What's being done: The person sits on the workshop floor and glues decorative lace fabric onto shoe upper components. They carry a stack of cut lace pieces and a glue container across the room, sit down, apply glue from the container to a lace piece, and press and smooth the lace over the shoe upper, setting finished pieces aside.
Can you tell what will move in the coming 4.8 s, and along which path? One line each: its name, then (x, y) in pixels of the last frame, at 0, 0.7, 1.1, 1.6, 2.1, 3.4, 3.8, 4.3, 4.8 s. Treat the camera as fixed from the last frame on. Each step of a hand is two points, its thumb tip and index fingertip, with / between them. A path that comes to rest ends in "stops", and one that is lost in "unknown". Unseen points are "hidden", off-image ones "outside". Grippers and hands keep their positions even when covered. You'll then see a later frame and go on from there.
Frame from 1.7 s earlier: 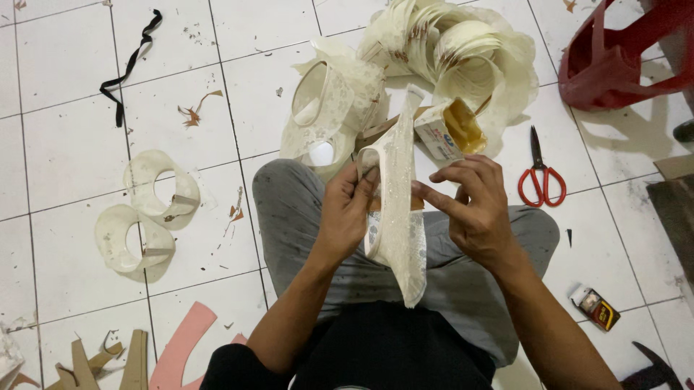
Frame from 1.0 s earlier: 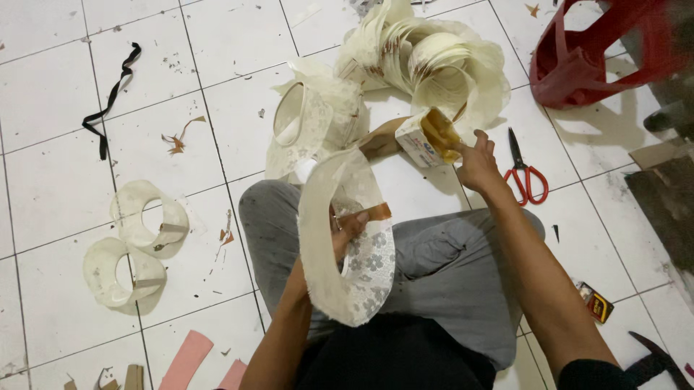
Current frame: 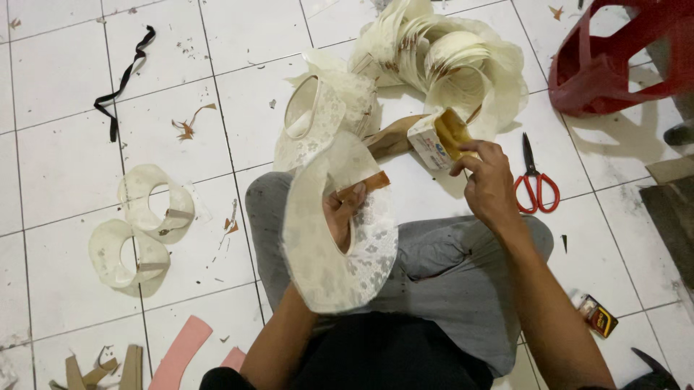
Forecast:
cream floral lace shoe upper with brown heel strip: (338, 230) (379, 249) (372, 240) (374, 220) (355, 239) (352, 233) (347, 235) (336, 232) (331, 224)
left hand: (355, 189)/(364, 194) (383, 198)/(377, 181) (374, 192)/(371, 173) (372, 181)/(372, 165) (372, 215)/(382, 212) (374, 199)/(387, 190) (369, 198)/(383, 187) (360, 193)/(372, 181) (353, 211)/(349, 180)
right hand: (476, 179)/(453, 170) (444, 213)/(409, 195) (448, 208)/(409, 198) (409, 229)/(425, 168) (463, 161)/(455, 132) (441, 206)/(401, 193) (437, 203)/(394, 185) (434, 211)/(393, 195) (467, 182)/(439, 159)

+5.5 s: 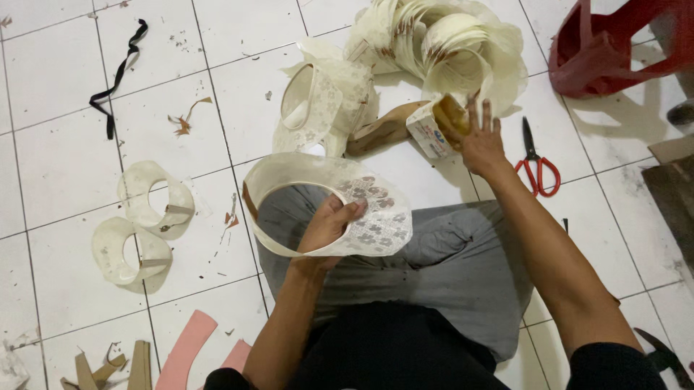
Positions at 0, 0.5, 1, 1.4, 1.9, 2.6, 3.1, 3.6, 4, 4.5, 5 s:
cream floral lace shoe upper with brown heel strip: (334, 206) (339, 209) (351, 215) (348, 215) (329, 204) (305, 242) (342, 231) (328, 230) (320, 229) (325, 226) (324, 239)
left hand: (361, 202)/(368, 190) (369, 200)/(376, 191) (382, 210)/(391, 190) (378, 205)/(390, 190) (360, 191)/(365, 178) (332, 218)/(337, 212) (371, 209)/(385, 193) (353, 203)/(368, 186) (344, 196)/(360, 179) (338, 192)/(350, 173) (353, 229)/(353, 215)
right hand: (464, 146)/(455, 129) (467, 173)/(437, 160) (442, 192)/(394, 175) (453, 189)/(406, 178) (451, 179)/(413, 184) (471, 143)/(455, 125) (471, 181)/(421, 176) (495, 180)/(420, 186) (474, 204)/(412, 185) (449, 217)/(404, 182) (465, 153)/(448, 124)

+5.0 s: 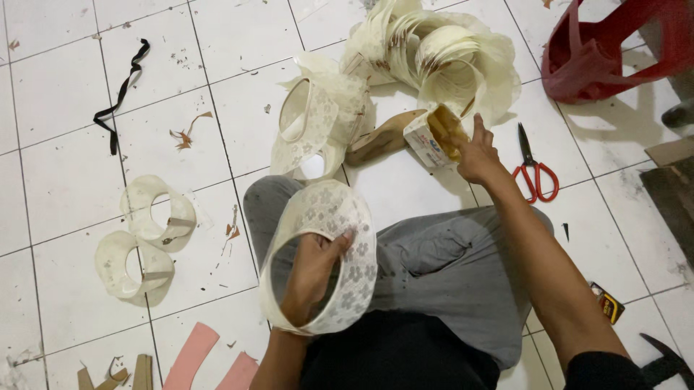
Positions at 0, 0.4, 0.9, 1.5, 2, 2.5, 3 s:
cream floral lace shoe upper with brown heel strip: (323, 249) (305, 244) (351, 229) (348, 230) (307, 212) (322, 238) (352, 209)
left hand: (352, 238)/(352, 225) (344, 220)/(350, 216) (388, 213)/(396, 206) (375, 202)/(382, 203) (349, 210)/(345, 191) (334, 229)/(332, 219) (381, 204)/(389, 199)
right hand: (462, 160)/(444, 132) (472, 156)/(454, 153) (433, 205)/(413, 174) (438, 213)/(401, 199) (470, 175)/(442, 148) (470, 155)/(453, 142) (434, 215)/(411, 186)

